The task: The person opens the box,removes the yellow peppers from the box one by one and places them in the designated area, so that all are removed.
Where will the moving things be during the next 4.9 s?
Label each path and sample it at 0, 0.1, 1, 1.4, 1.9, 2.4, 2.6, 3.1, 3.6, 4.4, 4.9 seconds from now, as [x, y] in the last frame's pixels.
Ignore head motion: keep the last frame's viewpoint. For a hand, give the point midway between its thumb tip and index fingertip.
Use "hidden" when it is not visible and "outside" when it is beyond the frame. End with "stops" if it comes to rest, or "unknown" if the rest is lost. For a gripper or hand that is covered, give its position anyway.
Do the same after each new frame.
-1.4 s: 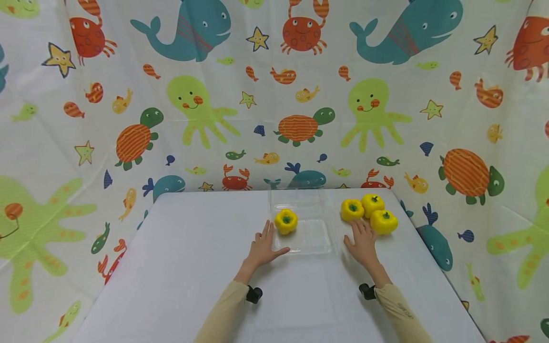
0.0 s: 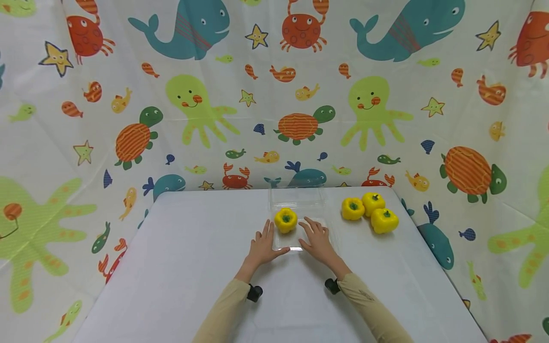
yellow bell pepper: [286, 220] [286, 220] [285, 221] [285, 220] [288, 219] [287, 220] [288, 221] [290, 223] [296, 224] [317, 219] [337, 219]
right hand: [295, 232] [293, 232] [281, 223] [280, 223] [284, 223] [281, 223] [281, 222] [283, 224] [289, 225] [310, 218] [333, 217]

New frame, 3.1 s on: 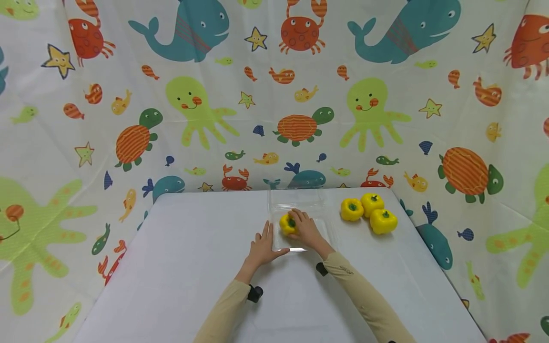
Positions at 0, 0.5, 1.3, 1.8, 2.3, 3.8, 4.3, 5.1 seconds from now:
yellow bell pepper: [290, 224] [296, 225] [317, 220] [336, 219] [352, 218] [361, 223] stops
right hand: [283, 225] [289, 225] [309, 219] [332, 217] [351, 216] [352, 222] [351, 227] [352, 227]

